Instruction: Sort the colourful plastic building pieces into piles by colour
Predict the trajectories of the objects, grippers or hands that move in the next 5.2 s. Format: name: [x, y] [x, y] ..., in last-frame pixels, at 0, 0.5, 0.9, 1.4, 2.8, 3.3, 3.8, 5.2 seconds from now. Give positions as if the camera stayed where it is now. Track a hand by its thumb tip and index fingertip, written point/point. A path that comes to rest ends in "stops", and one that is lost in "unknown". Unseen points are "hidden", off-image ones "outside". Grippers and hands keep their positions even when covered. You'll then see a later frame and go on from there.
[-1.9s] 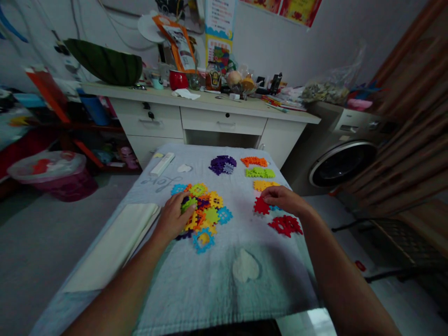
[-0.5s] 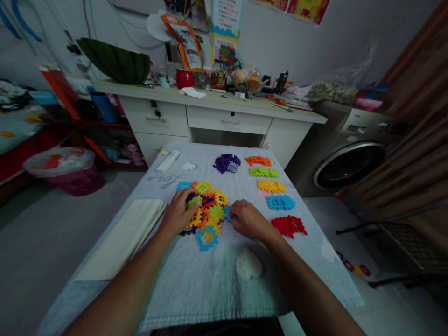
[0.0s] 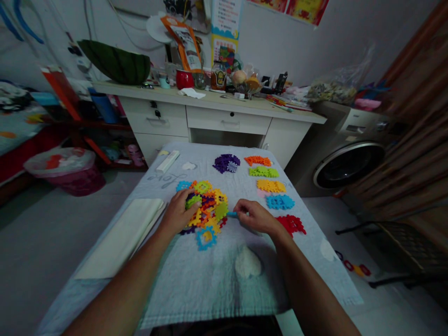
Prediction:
blue square piece: [232, 215] [241, 211] [260, 201] [267, 203] hidden hidden hidden hidden
green gear piece: [221, 211] [221, 211] [221, 211] [221, 211] [268, 170] [267, 168] hidden hidden
yellow grid piece: [220, 197] [220, 197] [220, 197] [220, 197] [220, 197] [220, 197] [220, 197] [274, 185]
left hand: [198, 202]/[196, 192] [198, 202]/[196, 192] [198, 202]/[197, 193] [198, 202]/[197, 193] [197, 199]/[197, 191] [195, 196]/[196, 191] [188, 196]/[191, 190] [202, 205]/[199, 193]
right hand: [241, 215]/[237, 216] [239, 219]/[237, 202] [265, 207]/[256, 195] [275, 209]/[266, 196] [269, 177]/[269, 170] [271, 171]/[268, 166] [224, 193]/[217, 188] [275, 185]/[272, 178]

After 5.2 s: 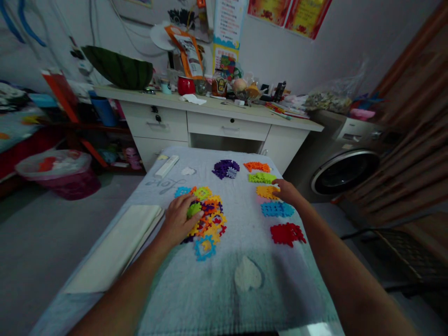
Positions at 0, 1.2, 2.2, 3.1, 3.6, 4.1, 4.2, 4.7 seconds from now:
yellow plastic piece: [216, 203] [230, 204] [256, 189] hidden hidden hidden hidden hidden
green square piece: [203, 193] [203, 193] [203, 193] [204, 192] [212, 190] [217, 194] [222, 188] [227, 196]
left hand: [201, 212]/[198, 200] [205, 236]/[204, 203] [206, 217]/[202, 198] [194, 203]/[192, 197] [199, 205]/[201, 200] stops
right hand: [274, 192]/[271, 184] [236, 207]/[232, 209] [261, 193]/[254, 181] [212, 192]/[205, 185] [220, 190]/[216, 187] [223, 195]/[222, 195] [228, 192]/[225, 192] [236, 202]/[229, 190]

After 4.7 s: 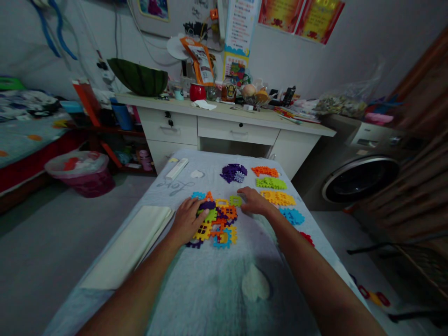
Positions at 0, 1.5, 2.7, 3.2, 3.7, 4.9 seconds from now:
orange grid piece: [230, 213] [229, 212] [233, 214] [260, 180] [272, 168] [273, 170]
right hand: [244, 206]/[237, 194] [232, 217]/[228, 203] [235, 225]/[231, 210] [258, 188]/[256, 177] [274, 172]/[275, 168] [278, 173]/[275, 170]

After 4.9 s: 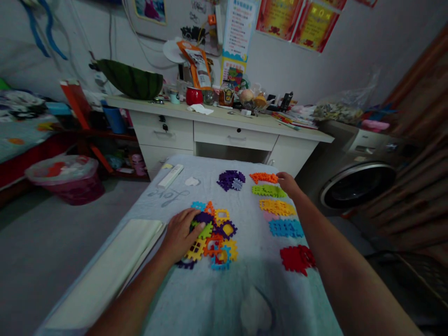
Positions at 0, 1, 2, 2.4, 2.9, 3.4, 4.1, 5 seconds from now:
yellow square frame piece: [222, 216] [238, 208] hidden hidden hidden hidden hidden hidden
purple frame piece: [228, 230] [228, 230] [229, 228] [232, 230] [227, 191] hidden hidden hidden
orange triangle piece: [209, 208] [209, 208] [209, 208] [209, 208] [209, 208] [213, 211] [224, 196] [266, 175]
right hand: [278, 181]/[275, 177] [242, 214]/[237, 201] [233, 231]/[226, 221] [238, 225]/[232, 221] [229, 190]/[230, 188] [221, 206]/[218, 202] [230, 202]/[228, 196] [267, 173]/[267, 174]

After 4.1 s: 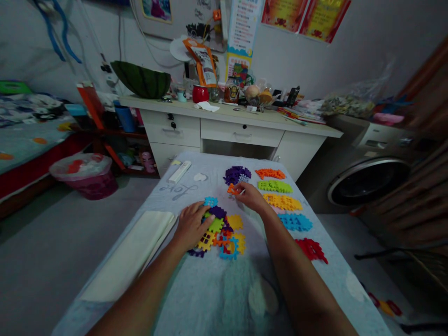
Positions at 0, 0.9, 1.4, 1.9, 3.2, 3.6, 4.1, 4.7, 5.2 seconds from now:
orange triangle piece: [232, 189] [272, 170] hidden hidden hidden hidden hidden hidden hidden
blue square piece: [211, 202] [211, 202] [211, 202] [211, 202] [283, 223] hidden hidden hidden hidden
purple gear piece: [217, 213] [217, 213] [217, 213] [217, 213] [217, 213] [217, 213] [228, 215] [237, 203] [247, 188]
right hand: [237, 196]/[234, 191] [272, 169]/[272, 170] [267, 173]/[265, 172] [227, 204]/[216, 198] [287, 220]/[282, 213] [268, 218]/[266, 211] [231, 219]/[225, 205] [241, 196]/[242, 195] [248, 185]/[248, 182]

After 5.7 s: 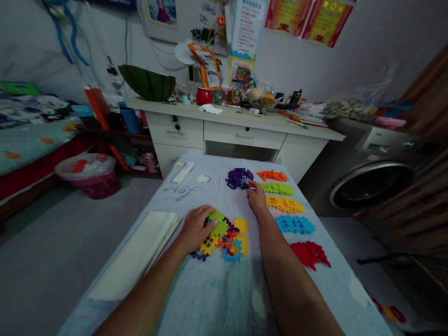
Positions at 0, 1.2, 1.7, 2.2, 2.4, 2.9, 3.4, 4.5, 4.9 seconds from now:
green gear piece: [216, 217] [217, 214] [275, 184] hidden hidden hidden hidden hidden hidden
small purple piece: hidden hidden hidden hidden hidden [230, 224] [233, 223] [246, 184] hidden
left hand: [216, 221]/[217, 213] [206, 220]/[214, 207] [209, 221]/[216, 214] [209, 220]/[215, 214] [209, 219]/[214, 213] [209, 221]/[213, 215] [216, 225]/[219, 221] [211, 220]/[215, 216] [205, 215]/[212, 213]
right hand: [249, 191]/[248, 182] [222, 212]/[219, 204] [278, 185]/[277, 181] unknown

